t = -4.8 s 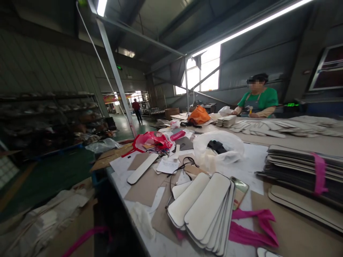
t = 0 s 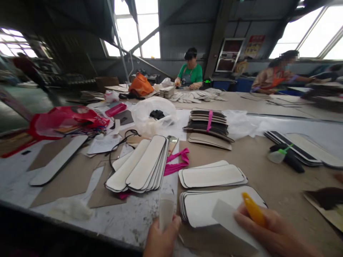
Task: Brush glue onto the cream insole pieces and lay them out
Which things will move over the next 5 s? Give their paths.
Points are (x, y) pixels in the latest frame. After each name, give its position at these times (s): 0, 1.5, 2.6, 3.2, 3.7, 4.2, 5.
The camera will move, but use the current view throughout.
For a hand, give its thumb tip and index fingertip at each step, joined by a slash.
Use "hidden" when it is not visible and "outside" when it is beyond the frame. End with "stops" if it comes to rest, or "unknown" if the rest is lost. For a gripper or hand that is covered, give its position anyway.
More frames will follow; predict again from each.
yellow-handled glue brush: (255, 213) (256, 209) (235, 195) (233, 192) (243, 186) (262, 197) (300, 205)
bundle of white strips: (166, 213) (178, 200) (176, 203) (187, 221) (190, 222) (191, 223) (171, 207)
single white strip: (233, 221) (223, 217) (219, 215) (220, 214) (222, 212) (221, 210) (228, 216)
left hand: (180, 216)/(181, 218) (190, 206)/(187, 207) (190, 208)/(177, 202) (190, 221)/(193, 212) (195, 231)/(192, 216) (195, 229)/(193, 217) (187, 210)/(181, 211)
right hand: (236, 217)/(243, 233) (256, 213)/(260, 221) (250, 193)/(248, 198) (249, 192)/(248, 197) (260, 186)/(256, 189) (271, 201)/(261, 195) (272, 200)/(275, 206)

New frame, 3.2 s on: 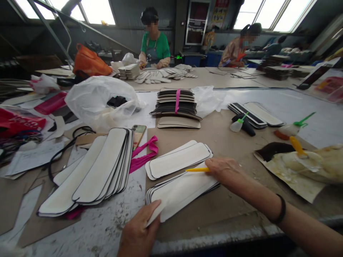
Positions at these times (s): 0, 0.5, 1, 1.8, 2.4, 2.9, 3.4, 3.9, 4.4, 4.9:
yellow-handled glue brush: (199, 170) (207, 162) (222, 168) (248, 171) (239, 189) (242, 188) (236, 186) (243, 185) stops
bundle of white strips: (154, 215) (158, 214) (159, 215) (131, 211) (132, 210) (130, 209) (128, 207) (127, 209) (123, 208) (126, 202)
cream insole piece with dark edge: (183, 190) (183, 190) (183, 190) (188, 192) (185, 201) (184, 207) (181, 207) (188, 203) (183, 198) (181, 197)
single white strip: (186, 196) (188, 193) (188, 191) (190, 199) (187, 207) (186, 214) (182, 214) (187, 211) (183, 205) (182, 204)
left hand: (157, 214)/(160, 203) (162, 222)/(161, 206) (162, 220)/(162, 206) (147, 210)/(145, 209) (147, 208)/(142, 216) (150, 208)/(149, 213) (147, 206)/(146, 207) (140, 201)/(148, 205) (143, 207)/(143, 207) (146, 204)/(142, 217)
right hand: (212, 167)/(211, 171) (221, 159)/(218, 162) (229, 170)/(221, 167) (227, 173)/(231, 175) (230, 189)/(227, 184) (225, 189)/(227, 192) (220, 185)/(227, 195) (221, 186)/(227, 194) (226, 185)/(226, 196) (223, 186)/(224, 194)

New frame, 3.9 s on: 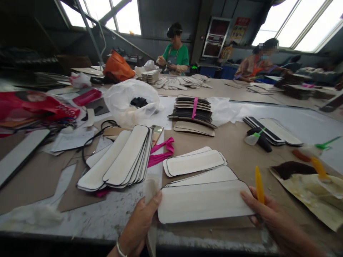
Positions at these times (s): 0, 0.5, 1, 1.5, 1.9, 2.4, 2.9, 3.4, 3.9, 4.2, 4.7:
yellow-handled glue brush: (260, 193) (259, 193) (258, 194) (260, 193) (253, 192) (252, 193) (254, 197) (254, 190) (272, 162) (270, 170) (256, 187)
bundle of white strips: (151, 196) (148, 195) (149, 191) (149, 190) (147, 191) (146, 192) (144, 189) (148, 185) (160, 166) (152, 176) (166, 189)
cream insole piece with dark edge: (205, 201) (199, 196) (196, 196) (203, 194) (199, 193) (198, 195) (189, 199) (192, 195) (193, 170) stops
single white strip: (205, 208) (201, 202) (199, 201) (203, 198) (197, 198) (197, 200) (192, 204) (196, 199) hidden hidden hidden
left hand: (164, 191)/(168, 197) (166, 197)/(163, 199) (167, 195)/(161, 207) (165, 191)/(163, 198) (161, 191)/(162, 194) (159, 193)/(163, 198) (161, 193)/(156, 209) (162, 193)/(157, 205) (171, 167)/(166, 178) (164, 178)/(158, 192) (174, 194)/(172, 195)
right hand: (239, 191)/(243, 200) (243, 190)/(242, 201) (240, 191)/(240, 200) (236, 190)/(243, 208) (229, 190)/(236, 204) (230, 191)/(237, 205) (232, 192)/(234, 202) (235, 188)/(236, 197) (257, 153)/(248, 159) (260, 163)/(246, 171) (238, 179)/(231, 190)

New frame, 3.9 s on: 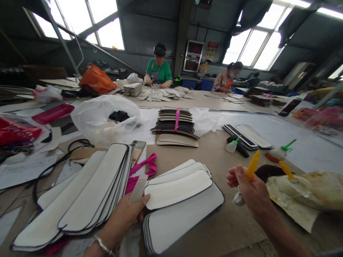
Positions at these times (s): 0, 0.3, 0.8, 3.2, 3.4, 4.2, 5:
yellow-handled glue brush: (249, 173) (249, 183) (238, 206) hidden (232, 219) (196, 227) (251, 215)
bundle of white strips: (138, 193) (128, 209) (146, 222) (139, 226) (139, 228) (139, 230) (140, 234)
left hand: (151, 192)/(145, 207) (142, 208)/(135, 229) (154, 228)/(153, 227) (152, 231)/(149, 246) (152, 235)/(147, 249) (152, 237)/(145, 252) (153, 239)/outside
right hand: (235, 166)/(228, 171) (238, 176)/(228, 185) (220, 199)/(216, 211) unknown

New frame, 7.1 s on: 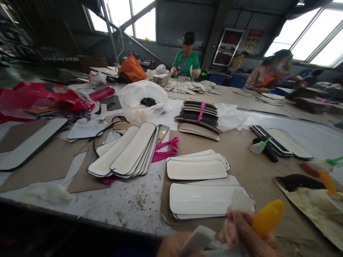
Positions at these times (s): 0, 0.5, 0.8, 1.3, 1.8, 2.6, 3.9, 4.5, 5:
yellow-handled glue brush: (209, 199) (191, 193) (184, 190) (181, 192) (242, 199) (230, 190) (281, 211) (283, 215) (266, 197)
bundle of white strips: (165, 198) (158, 190) (160, 191) (163, 187) (160, 189) (159, 189) (154, 194) (154, 196) (152, 191)
cream insole piece with dark edge: (206, 200) (206, 200) (206, 200) (206, 200) (206, 200) (206, 200) (213, 206) (212, 209) (205, 200)
single white strip: (201, 211) (208, 218) (204, 212) (206, 212) (204, 203) (200, 203) (211, 215) (211, 217) (205, 207)

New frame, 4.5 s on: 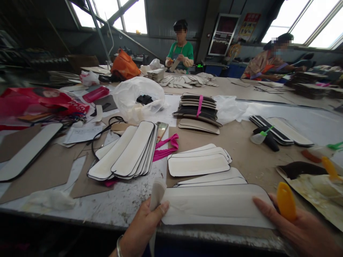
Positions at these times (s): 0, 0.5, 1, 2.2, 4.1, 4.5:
yellow-handled glue brush: (287, 205) (269, 188) (261, 174) (230, 146) (255, 169) (249, 167)
bundle of white strips: (157, 196) (154, 191) (156, 177) (160, 158) hidden (151, 177)
cream insole piece with dark edge: (216, 205) (209, 194) (204, 180) (189, 154) (201, 184) (199, 179)
single white strip: (215, 212) (209, 203) (203, 189) hidden hidden hidden
left hand: (172, 201)/(174, 200) (172, 195)/(171, 202) (171, 179)/(163, 195) (172, 160)/(166, 162) unknown
right hand: (256, 197)/(265, 219) (249, 185)/(251, 199) (246, 167)/(249, 187) (226, 148)/(227, 155) (239, 170)/(245, 183) (233, 169)/(240, 182)

